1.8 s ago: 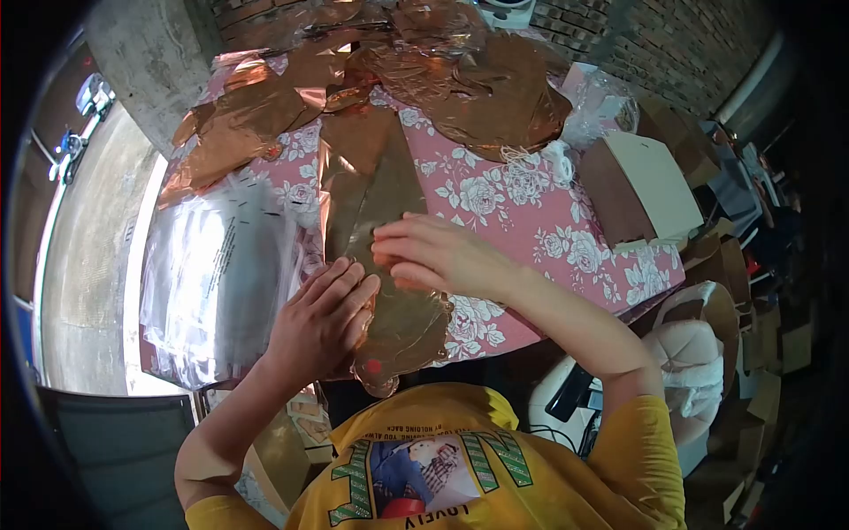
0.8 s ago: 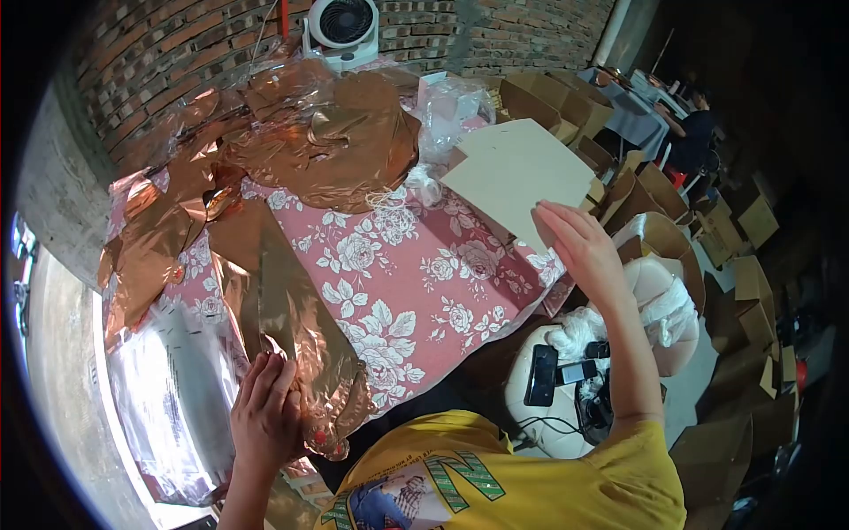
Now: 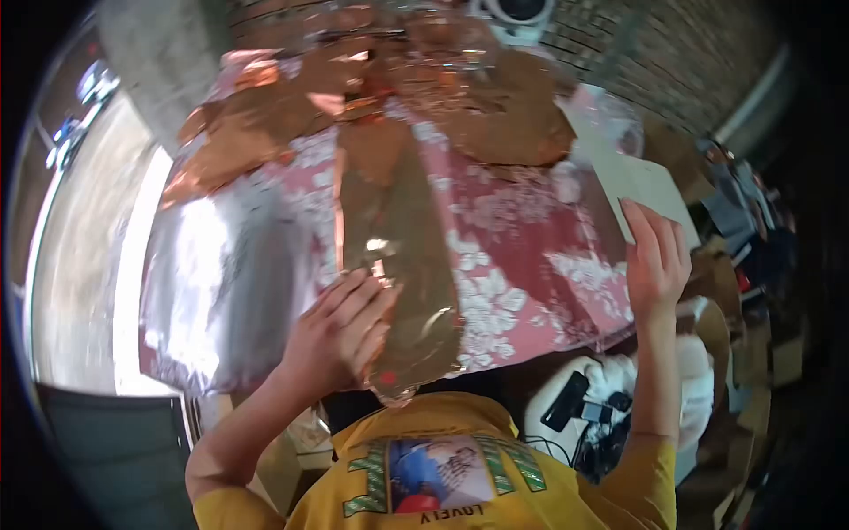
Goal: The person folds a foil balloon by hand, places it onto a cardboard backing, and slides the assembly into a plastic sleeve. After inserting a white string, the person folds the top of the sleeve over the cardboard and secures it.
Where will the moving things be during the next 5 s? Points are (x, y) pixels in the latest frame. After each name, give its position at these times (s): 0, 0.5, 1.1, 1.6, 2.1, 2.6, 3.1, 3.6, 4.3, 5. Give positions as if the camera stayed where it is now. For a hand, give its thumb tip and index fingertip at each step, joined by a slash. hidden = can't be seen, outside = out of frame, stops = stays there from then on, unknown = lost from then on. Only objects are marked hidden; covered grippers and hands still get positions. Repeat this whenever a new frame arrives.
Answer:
copper foil balloon: (395, 242) (399, 320) (403, 306) (407, 309) (410, 305) (395, 306) (402, 301) (398, 303) (406, 296) (405, 302)
beige cardboard backing card: (634, 185) (393, 215) (390, 211) stops
left hand: (377, 331)/(386, 294) (376, 326)/(380, 291) (375, 327)/(381, 291) (373, 328)/(387, 296) (373, 329)/(389, 295) (326, 288)/(329, 264) (345, 302)/(348, 272) (348, 273)/(350, 293) (351, 275)/(349, 268) (347, 301)/(359, 262)
right hand: (629, 236)/(626, 204) (370, 265)/(360, 236) (366, 241)/(348, 223) (366, 240)/(348, 223) (364, 240)/(349, 223) (367, 240)/(348, 222) (370, 229)/(353, 220) (371, 231)/(350, 221) (370, 228)/(354, 219) (377, 225)/(356, 219)

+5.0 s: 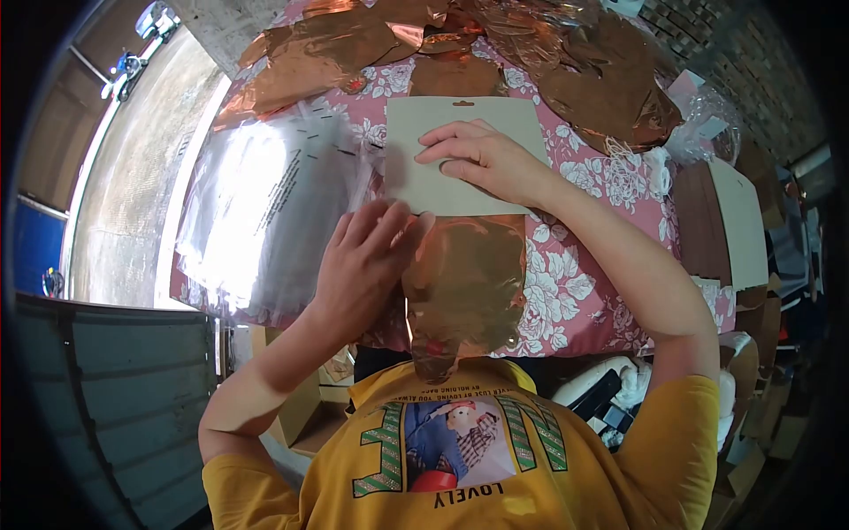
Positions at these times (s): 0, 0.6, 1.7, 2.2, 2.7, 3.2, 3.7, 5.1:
copper foil balloon: (464, 265) (470, 264) (467, 154) (465, 156) (455, 146) (456, 139) (463, 148) (458, 89)
beige cardboard backing card: (466, 155) hidden (466, 147) (466, 147) (466, 147) (466, 147) (474, 149) (458, 187)
left hand: (399, 252)/(421, 211) (403, 259)/(417, 220) (412, 195)/(392, 190) (403, 187)/(410, 159) (402, 187)/(415, 167) (469, 261)/(452, 185) (471, 262)/(453, 192) (475, 257)/(463, 216)

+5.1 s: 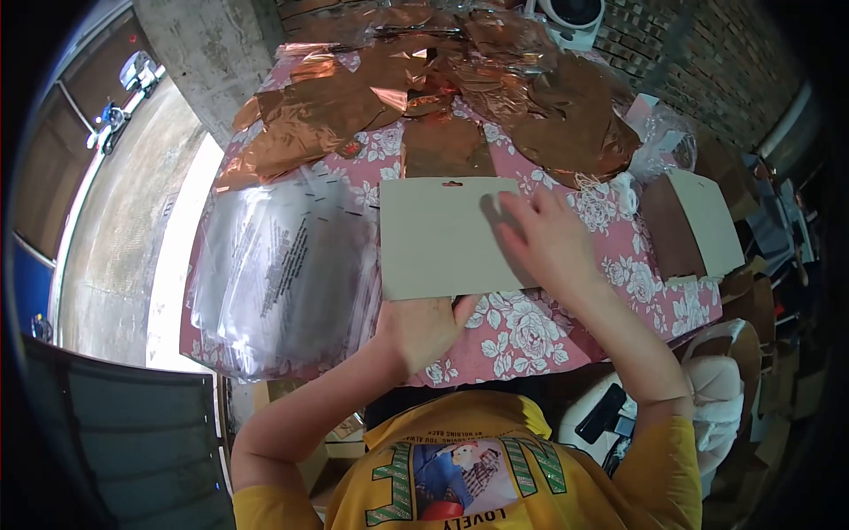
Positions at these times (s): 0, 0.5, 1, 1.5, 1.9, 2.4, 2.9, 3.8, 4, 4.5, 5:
copper foil balloon: (444, 150) (444, 148) (445, 145) (446, 143) (446, 143) (446, 135) (451, 139) (457, 196) (455, 201) stops
beige cardboard backing card: (455, 236) (454, 225) (457, 218) (457, 223) (456, 222) (456, 221) (457, 223) (456, 235) (456, 236) (458, 234) (466, 233)
left hand: (477, 294)/(462, 260) (477, 298)/(452, 261) (473, 291)/(451, 248) (389, 272)/(388, 271) (420, 133)/(405, 148) (436, 121)/(430, 126) (432, 143)/(431, 138) (425, 200)/(445, 180) (425, 198)/(436, 179) (425, 215)/(441, 173) (421, 216)/(456, 183)
right hand: (513, 229)/(512, 201) (436, 238)/(428, 199) (439, 227)/(430, 194) (435, 238)/(428, 195) (435, 239)/(430, 198) (435, 236)/(430, 193) (435, 236)/(430, 195) (449, 240)/(458, 222) (448, 247)/(453, 221) (456, 240)/(471, 227) (497, 170)/(500, 162)

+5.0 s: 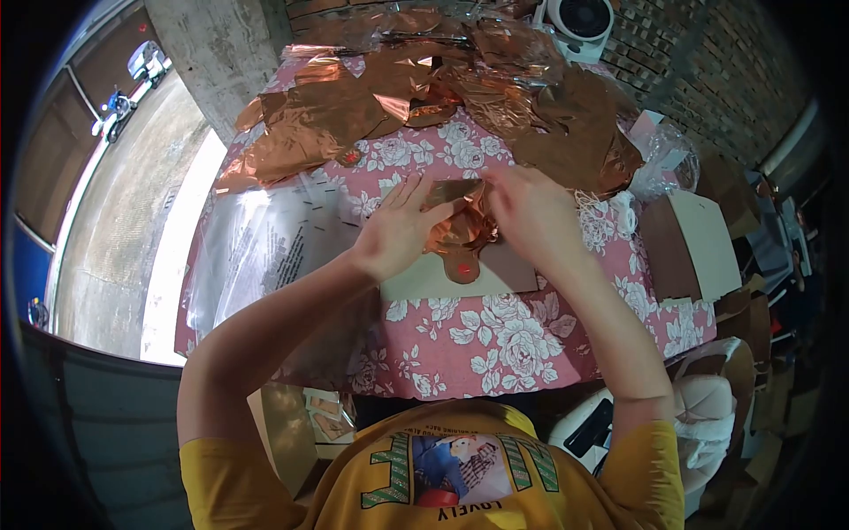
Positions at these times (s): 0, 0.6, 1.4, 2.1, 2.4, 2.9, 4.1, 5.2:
copper foil balloon: (455, 219) (459, 216) (449, 217) (454, 221) (455, 217) (458, 218) hidden (465, 235)
beige cardboard backing card: (458, 248) (458, 248) (458, 248) (458, 248) (458, 248) (458, 248) (478, 288) (607, 271)
left hand: (418, 228)/(454, 197) (420, 227)/(449, 184) (423, 229)/(441, 192) (454, 219)/(450, 179) (455, 220)/(456, 179) (459, 227)/(468, 191) unknown
right hand: (495, 188)/(499, 179) (497, 193)/(489, 169) (470, 237)/(471, 191) (472, 237)/(472, 188) (505, 219)/(508, 177) (505, 225)/(503, 186) (540, 361)/(544, 318) (522, 230)/(514, 203)

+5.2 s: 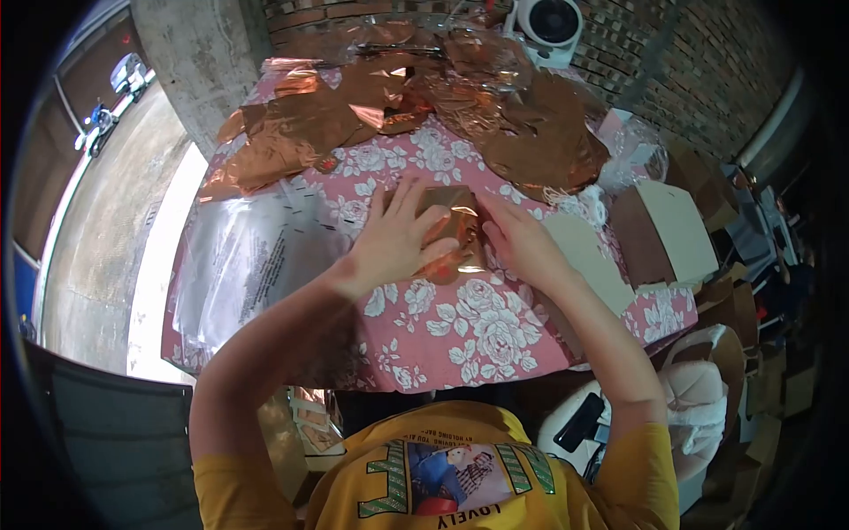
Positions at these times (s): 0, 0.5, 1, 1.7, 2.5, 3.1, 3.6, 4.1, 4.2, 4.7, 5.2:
copper foil balloon: (438, 232) (429, 231) (424, 230) (427, 230) (430, 232) (428, 229) (426, 201) (431, 194) (434, 196) (432, 208) (435, 210)
beige cardboard backing card: (584, 262) (584, 262) (584, 262) (584, 262) (568, 274) (536, 302) (458, 282) (443, 278) (441, 275) (437, 266) (434, 263)
left hand: (451, 245)/(442, 212) (435, 235)/(422, 212) (425, 290)/(421, 237) (419, 269)/(430, 231) (406, 236)/(421, 208) (405, 236)/(420, 210) (412, 207)/(398, 212) (417, 195)/(407, 191) (421, 200)/(416, 193) (404, 224)/(421, 209) (408, 229)/(419, 214)
right hand: (492, 224)/(483, 199) (485, 230)/(461, 205) (483, 235)/(464, 206) (477, 256)/(467, 229) (540, 377)/(564, 299) (561, 357)/(546, 317) (447, 367)/(443, 303) (414, 296)/(413, 244) (409, 291)/(407, 235) (406, 277)/(416, 233) (402, 270)/(420, 246)

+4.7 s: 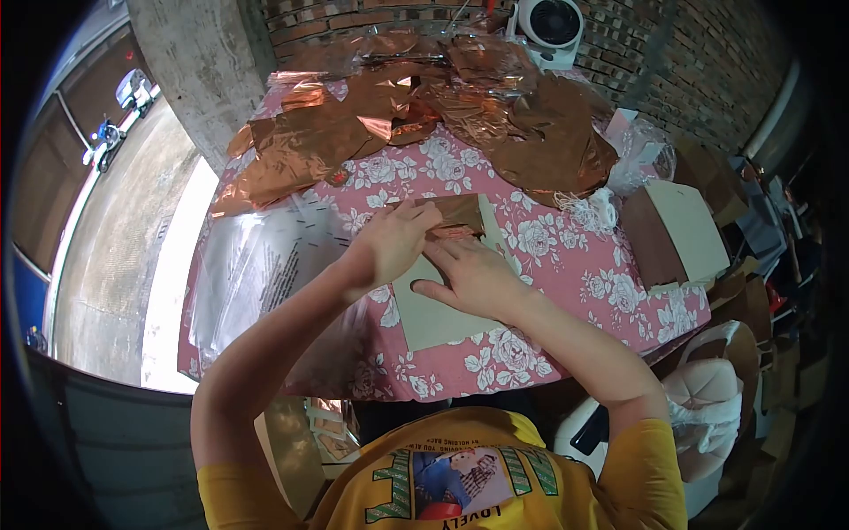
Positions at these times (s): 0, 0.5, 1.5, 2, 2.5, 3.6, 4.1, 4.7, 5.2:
copper foil balloon: (444, 219) (447, 220) (437, 236) (436, 236) (444, 236) (441, 236) (445, 237) (452, 245) (449, 248)
beige cardboard backing card: (451, 276) (448, 273) (446, 273) (446, 273) (446, 273) (443, 274) (448, 277) (558, 311) (570, 293)
left hand: (417, 235)/(433, 219) (421, 239)/(431, 224) (427, 252)/(430, 239) (420, 224)/(421, 201) (450, 250)/(451, 219) (456, 260)/(460, 220) (456, 258)/(460, 221) (455, 262)/(460, 221) (435, 252)/(440, 229)
right hand: (420, 288)/(429, 244) (417, 280)/(433, 256) (466, 220)/(461, 226) (464, 213)/(461, 221) (494, 197)/(475, 208) (478, 289)/(497, 236) (484, 375)/(493, 312) (598, 382)/(594, 364) (510, 298)/(501, 263)

